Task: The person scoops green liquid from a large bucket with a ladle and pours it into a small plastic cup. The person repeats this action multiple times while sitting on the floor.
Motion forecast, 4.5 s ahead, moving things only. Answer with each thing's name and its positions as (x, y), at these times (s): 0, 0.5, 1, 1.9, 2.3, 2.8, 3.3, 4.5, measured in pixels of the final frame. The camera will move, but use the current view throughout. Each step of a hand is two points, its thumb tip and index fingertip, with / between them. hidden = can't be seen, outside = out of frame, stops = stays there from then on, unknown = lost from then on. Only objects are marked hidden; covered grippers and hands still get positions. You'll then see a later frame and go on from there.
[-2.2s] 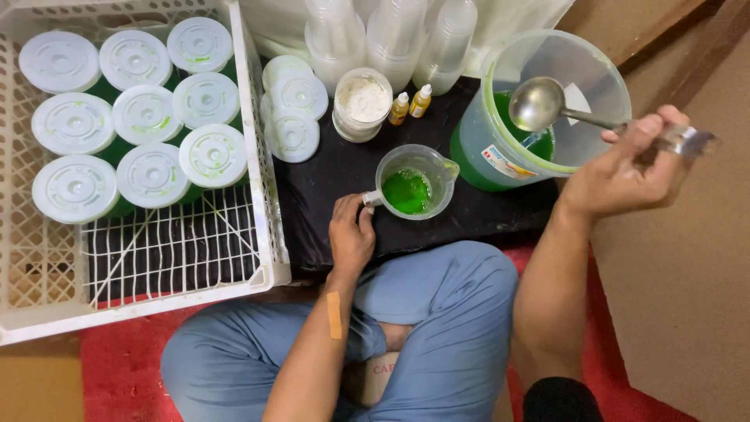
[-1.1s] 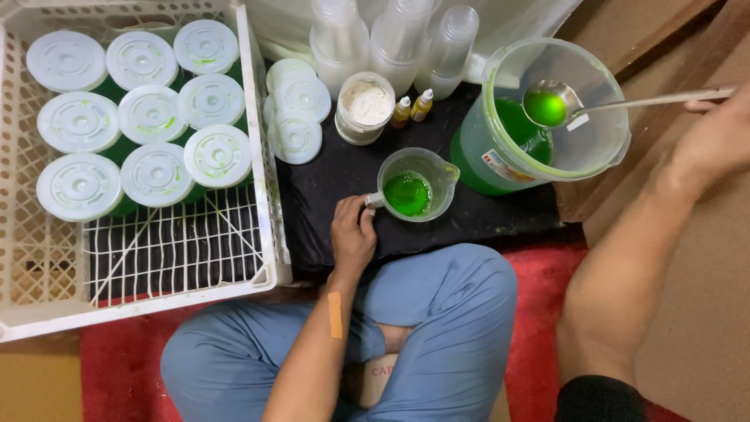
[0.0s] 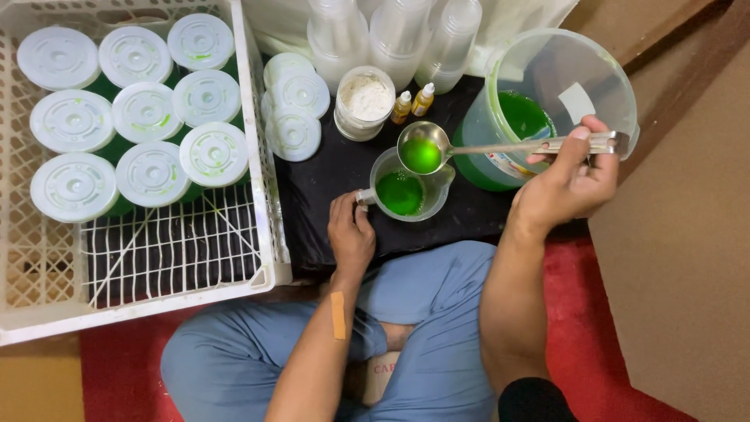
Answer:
metal ladle: (492, 149) (496, 155) (493, 158) (494, 165) (494, 169) (496, 172) (497, 174) (503, 174)
right hand: (583, 132)/(583, 119) (584, 150)/(584, 140) (585, 159)/(585, 148) (585, 173)/(584, 161) (589, 180)/(589, 165) (594, 184)/(594, 169) (593, 186)/(587, 173) (599, 195)/(596, 181)

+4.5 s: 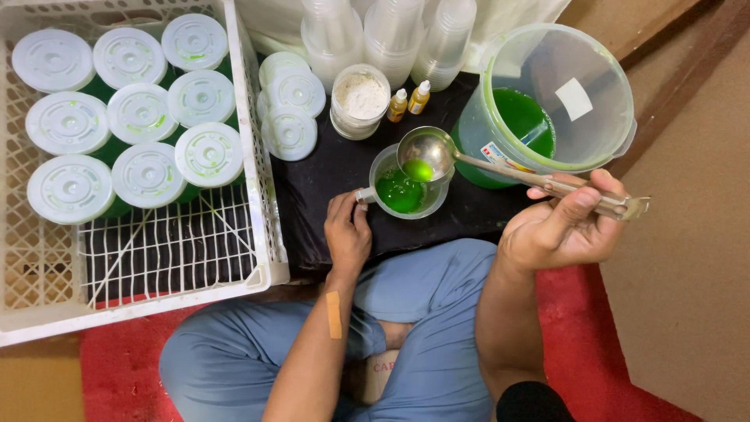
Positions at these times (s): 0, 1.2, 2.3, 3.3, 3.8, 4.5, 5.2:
metal ladle: (498, 170) (501, 169) (508, 172) (512, 177) (515, 180) (507, 169) (597, 137)
right hand: (595, 189)/(592, 175) (595, 197)/(597, 180) (599, 214)/(598, 200) (605, 236)/(596, 216) (605, 241)/(597, 221) (589, 220)/(575, 205) (730, 193)/(725, 175)

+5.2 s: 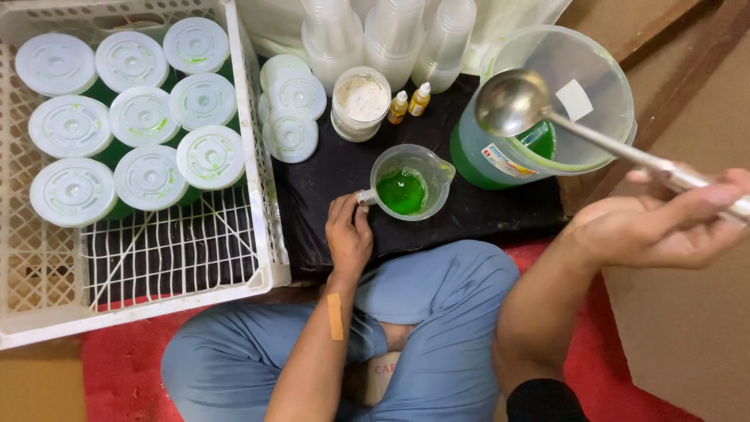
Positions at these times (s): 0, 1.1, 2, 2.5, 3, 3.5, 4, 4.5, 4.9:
metal ladle: (598, 138) (599, 94) (499, 137) (481, 158) (480, 164) (481, 167) stops
right hand: (731, 193)/(726, 175) (707, 67)/(697, 66) (600, 101)/(587, 94) (562, 141)/(559, 130) (555, 155)/(552, 144) (557, 164)/(554, 153) (562, 171)/(559, 160) stops

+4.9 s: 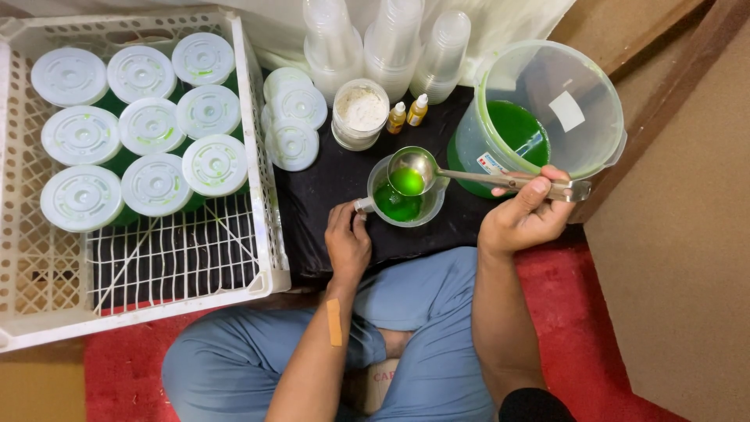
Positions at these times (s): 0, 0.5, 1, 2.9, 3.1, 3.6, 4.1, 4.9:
metal ladle: (473, 177) (471, 177) (472, 179) (466, 185) (469, 187) (470, 190) (465, 205) (464, 216)
left hand: (358, 212)/(361, 204) (358, 213)/(361, 204) (358, 215)/(363, 205) outside outside (361, 230)/(347, 200) (352, 219)/(357, 210) (352, 220)/(356, 213)
right hand: (549, 181)/(547, 170) (545, 183)/(543, 171) (546, 184)/(544, 172) (535, 213)/(535, 195) (535, 212)/(531, 198) (530, 229)/(529, 207) (509, 259)/(508, 238) (508, 259)/(512, 248)

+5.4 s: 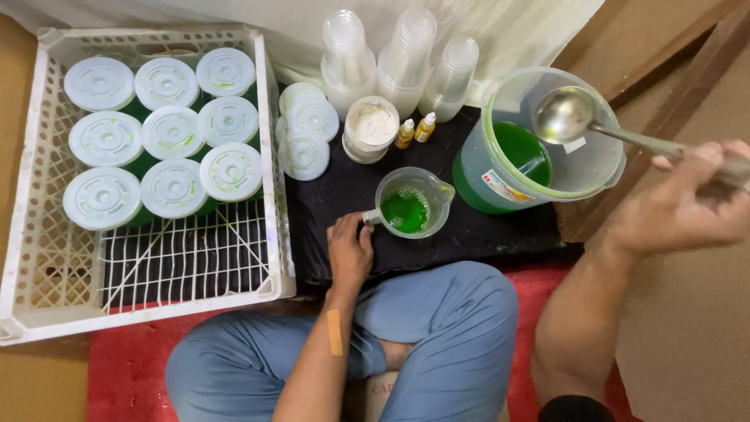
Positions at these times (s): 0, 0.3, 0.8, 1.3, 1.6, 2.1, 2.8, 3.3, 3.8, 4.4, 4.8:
metal ladle: (633, 138) (581, 127) (571, 131) (607, 119) (629, 121) (511, 158) (483, 175) (487, 178) (491, 178) stops
right hand: (718, 153)/(701, 154) (630, 107)/(621, 101) (625, 98)/(616, 99) (714, 102)/(706, 93) outside (601, 134)/(594, 125) (554, 170)/(551, 160) (560, 178)/(557, 167) (567, 179)/(563, 169) (574, 186)/(570, 174) (567, 194)/(563, 183)

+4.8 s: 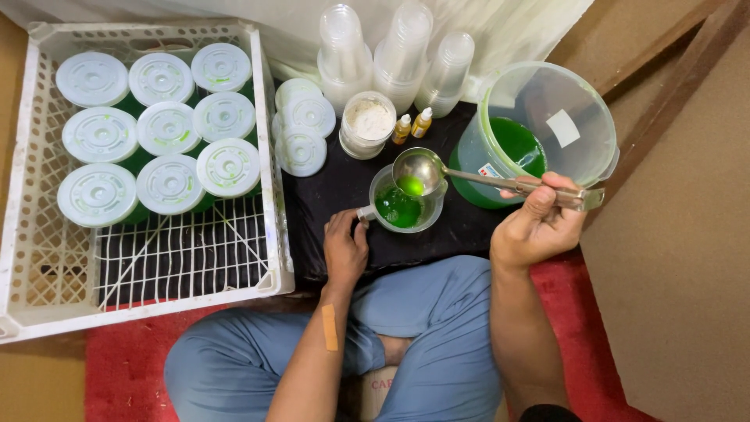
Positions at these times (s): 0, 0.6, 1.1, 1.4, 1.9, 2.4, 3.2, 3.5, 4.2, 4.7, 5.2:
metal ladle: (482, 179) (480, 183) (479, 185) (479, 191) (469, 206) (486, 208) (565, 124) (568, 125) (591, 119) (496, 162) (474, 175)
right hand: (555, 189)/(551, 178) (546, 205)/(541, 190) (544, 221)/(540, 203) (543, 234)/(539, 214) (503, 257)/(508, 240) (534, 267)/(537, 253) (602, 97)/(599, 87) (633, 99)/(624, 93) (709, 82)/(710, 70) (576, 142)/(572, 133) (543, 166)/(545, 156)

